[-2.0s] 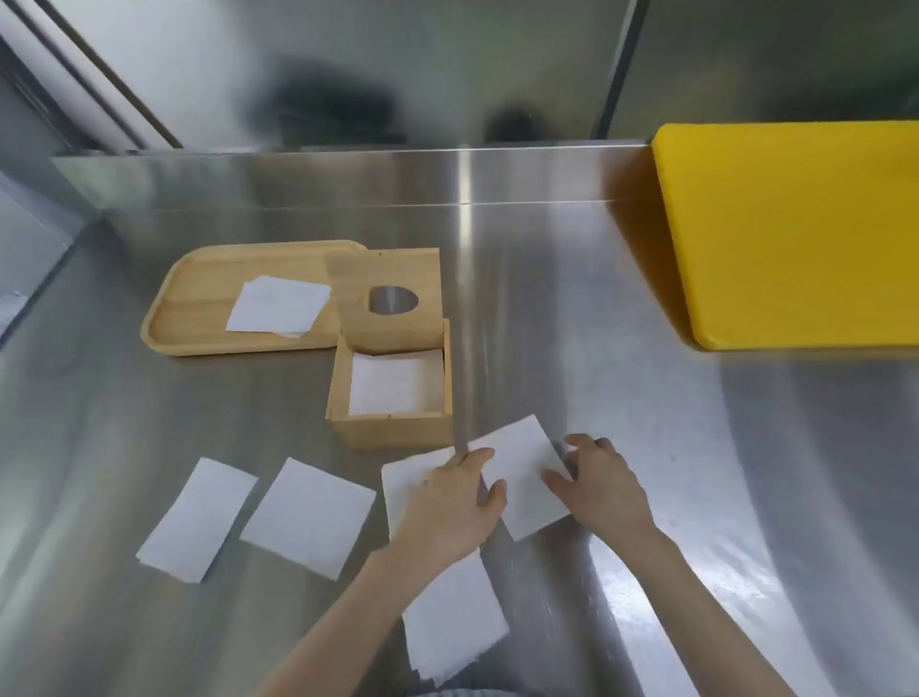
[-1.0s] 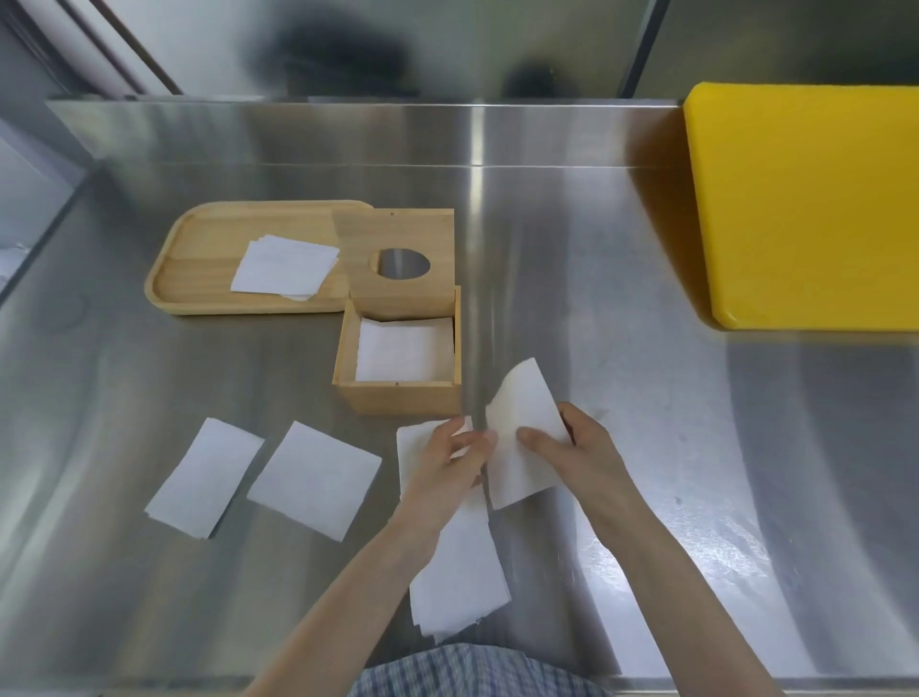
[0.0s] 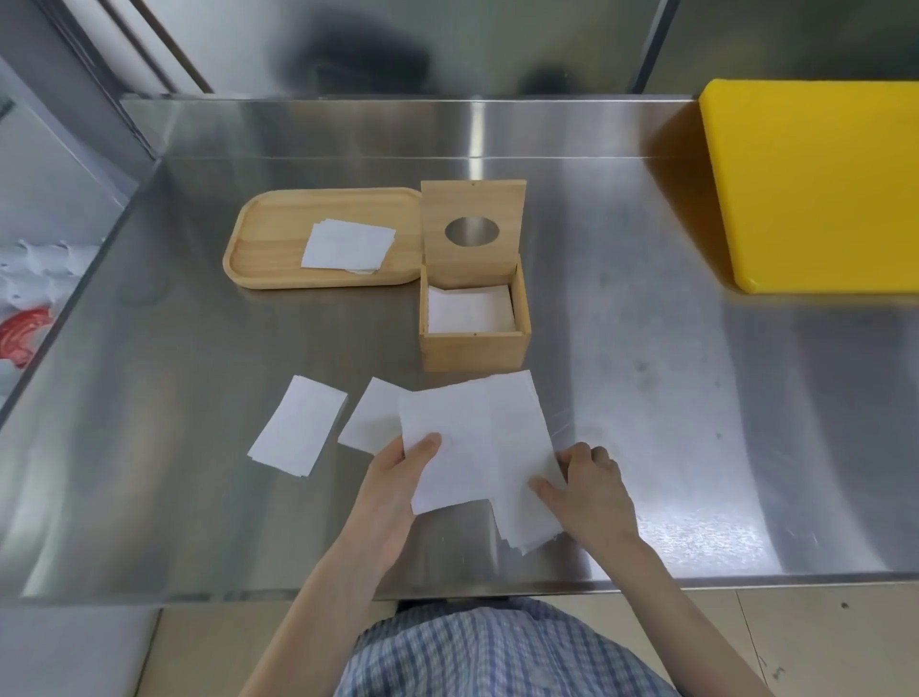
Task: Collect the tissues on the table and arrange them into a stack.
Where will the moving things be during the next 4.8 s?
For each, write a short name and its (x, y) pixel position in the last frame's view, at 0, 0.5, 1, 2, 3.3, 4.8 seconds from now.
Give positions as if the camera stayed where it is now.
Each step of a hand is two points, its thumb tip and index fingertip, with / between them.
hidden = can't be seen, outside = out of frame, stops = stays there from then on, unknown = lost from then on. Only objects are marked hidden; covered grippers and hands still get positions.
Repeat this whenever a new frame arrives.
white tissue stack: (448, 446) (426, 468) (402, 464) (395, 444) (381, 456) (320, 445)
loose white tissues: (523, 489) (519, 483) (481, 439) (412, 440) hidden hidden
white folded tissue: (514, 402) (514, 402) (507, 408) (493, 419) (426, 388) (328, 438)
white square tissue: (375, 417) (375, 417) (375, 417) (375, 417) hidden (406, 421)
left hand: (439, 436)/(455, 425) (412, 455)/(431, 452) (389, 453)/(415, 445) (388, 430)/(406, 417) (368, 437)/(394, 425) (318, 442)/(332, 429)
right hand: (535, 471)/(562, 455) (536, 467)/(543, 469) (488, 437)/(480, 418) (500, 405)/(503, 404) (437, 377)/(421, 366) (410, 415)/(424, 386)

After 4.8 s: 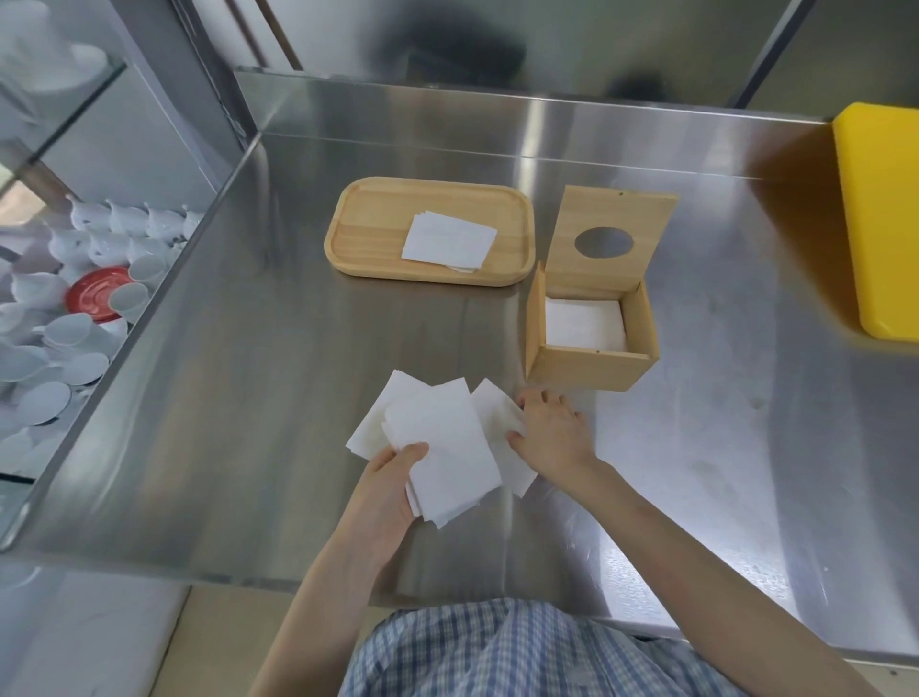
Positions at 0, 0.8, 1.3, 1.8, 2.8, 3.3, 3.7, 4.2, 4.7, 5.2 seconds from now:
white tissue stack: (442, 451) (446, 482) (416, 452) (370, 450) (376, 455) (445, 460) (464, 464) (492, 414) (558, 409) (614, 351)
white square tissue: (503, 431) (422, 399) (415, 443) (369, 445) hidden hidden hidden hidden hidden hidden
white rectangular tissue: (379, 412) (379, 412) (379, 412) (415, 399) (433, 395) (449, 453) hidden hidden hidden hidden
left hand: (429, 445)/(444, 433) (416, 426)/(436, 421) (364, 415)/(418, 408) (344, 438)/(366, 436) (359, 437)/(381, 431) (409, 419)/(459, 413) (452, 446)/(475, 442) (483, 412)/(503, 394) (517, 390)/(526, 398) (568, 336)/(561, 347)
right hand: (511, 426)/(524, 397) (445, 406)/(443, 395) (434, 432)/(437, 433) (423, 400)/(440, 381) (447, 371)/(441, 360) (457, 422)/(449, 397) (473, 418)/(464, 382) (518, 438)/(515, 427) (599, 406)/(599, 383) (658, 342)/(682, 332)

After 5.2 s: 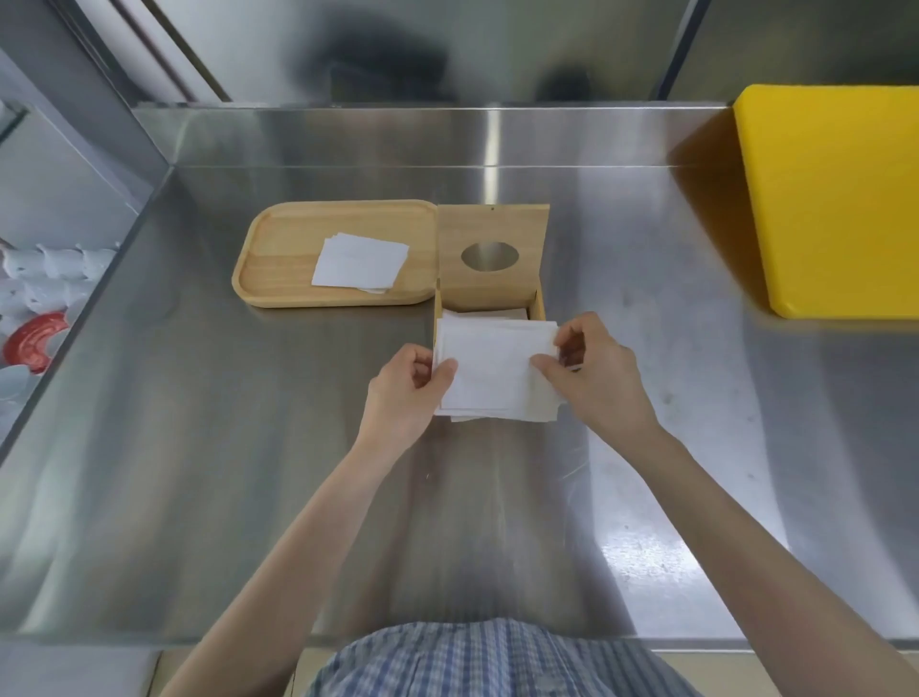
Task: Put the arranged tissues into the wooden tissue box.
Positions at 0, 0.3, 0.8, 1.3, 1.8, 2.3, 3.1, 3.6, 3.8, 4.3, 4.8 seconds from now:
white tissue stack: (497, 368) (490, 345) (487, 338) (486, 338) (489, 340) (490, 338) (479, 326) stops
small pile of white tissues: (359, 263) (359, 263) (359, 263) (359, 263) (359, 263) (359, 263) (359, 263) (361, 262) (367, 266) (370, 269) (341, 244)
left hand: (450, 358)/(443, 370) (445, 330)/(434, 346) (456, 319)/(438, 318) (457, 318)/(440, 296) (478, 341)/(459, 334) (474, 324)/(476, 315) (327, 265)/(329, 257) (307, 246)/(301, 247) (321, 248)/(304, 254) (345, 244)/(337, 262) (317, 220)/(323, 225)
right hand: (538, 355)/(559, 343) (529, 327)/(532, 317) (529, 313)/(517, 307) (529, 313)/(521, 303) (523, 333)/(512, 330) (512, 325)/(500, 318) (385, 267)/(384, 254) (375, 260)/(399, 258) (380, 266)/(414, 260) (378, 274)/(406, 259) (335, 234)/(369, 237)

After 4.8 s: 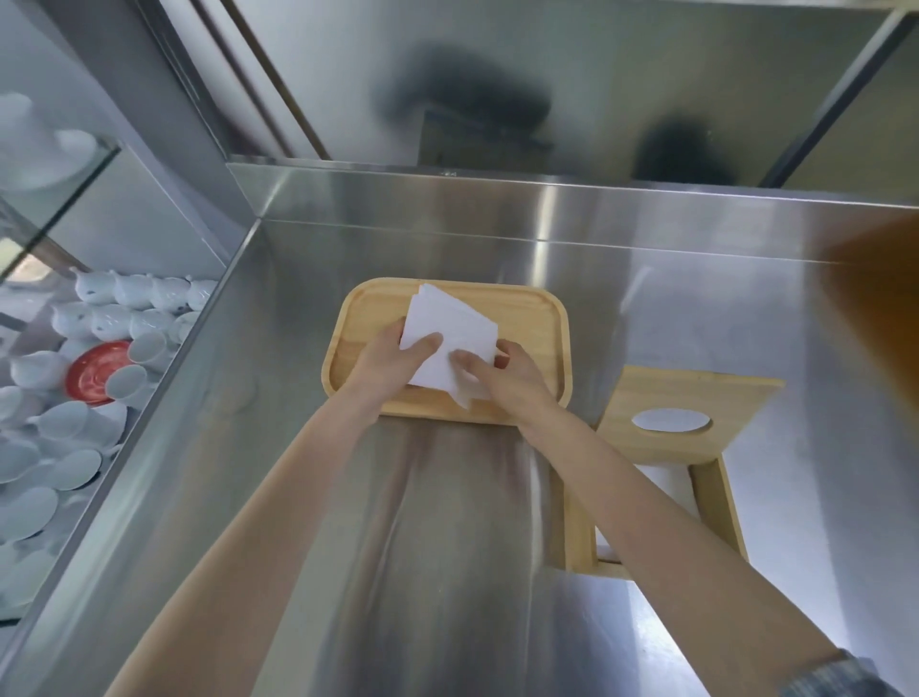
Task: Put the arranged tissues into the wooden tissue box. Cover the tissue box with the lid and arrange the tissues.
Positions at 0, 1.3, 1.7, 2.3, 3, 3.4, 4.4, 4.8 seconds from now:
small pile of white tissues: (449, 342) (660, 567) (680, 533) (659, 517) (662, 520) (668, 529) (712, 574) (712, 574)
left hand: (438, 330)/(439, 327) (594, 537)/(592, 527) (614, 501)/(596, 513) (611, 486)/(585, 462) (634, 512)/(601, 507) (642, 513)/(633, 488) (644, 384)/(641, 339) (647, 427)/(652, 384)
right hand: (456, 347)/(485, 340) (720, 534)/(708, 531) (726, 498)/(728, 498) (704, 494)/(705, 479) (702, 527)/(679, 504) (692, 521)/(665, 495) (766, 390)/(743, 353) (780, 426)/(749, 398)

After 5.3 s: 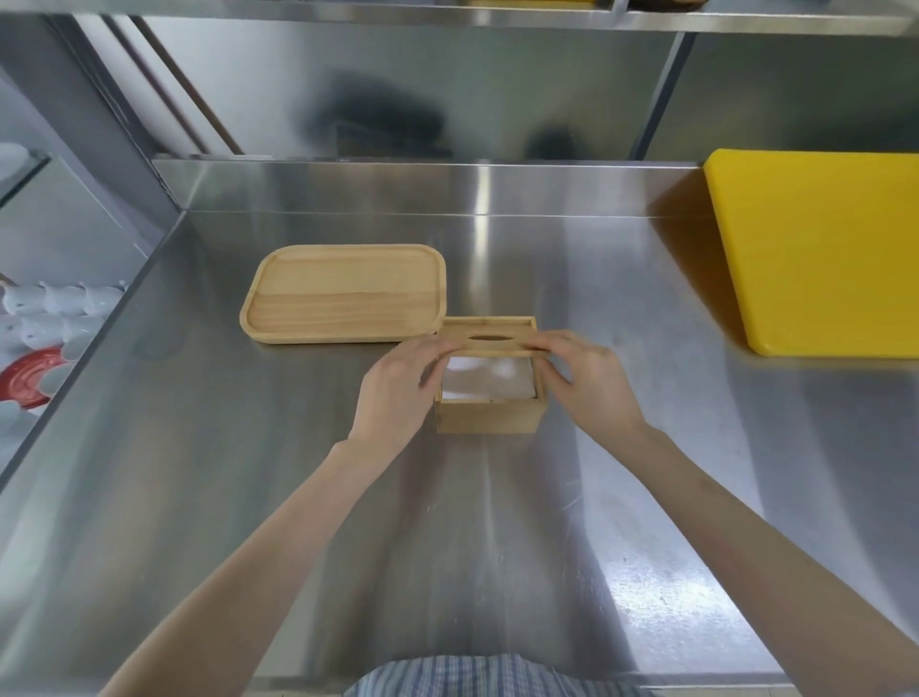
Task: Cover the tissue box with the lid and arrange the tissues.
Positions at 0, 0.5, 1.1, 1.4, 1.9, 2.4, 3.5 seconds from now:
small pile of white tissues: (488, 379) (488, 379) (488, 379) (488, 379) hidden hidden (481, 349)
wooden lid with oval hole: (490, 339) (489, 357) stops
left hand: (442, 358)/(459, 345) (442, 399)/(458, 390) (439, 403)/(455, 390) (439, 388)/(442, 369) (451, 355)/(435, 349) stops
right hand: (543, 361)/(524, 342) (537, 400)/(520, 380) (537, 406)/(518, 383) (534, 389)/(518, 373) (489, 351)/(476, 346) (480, 360)/(481, 359) (495, 328)/(495, 329)

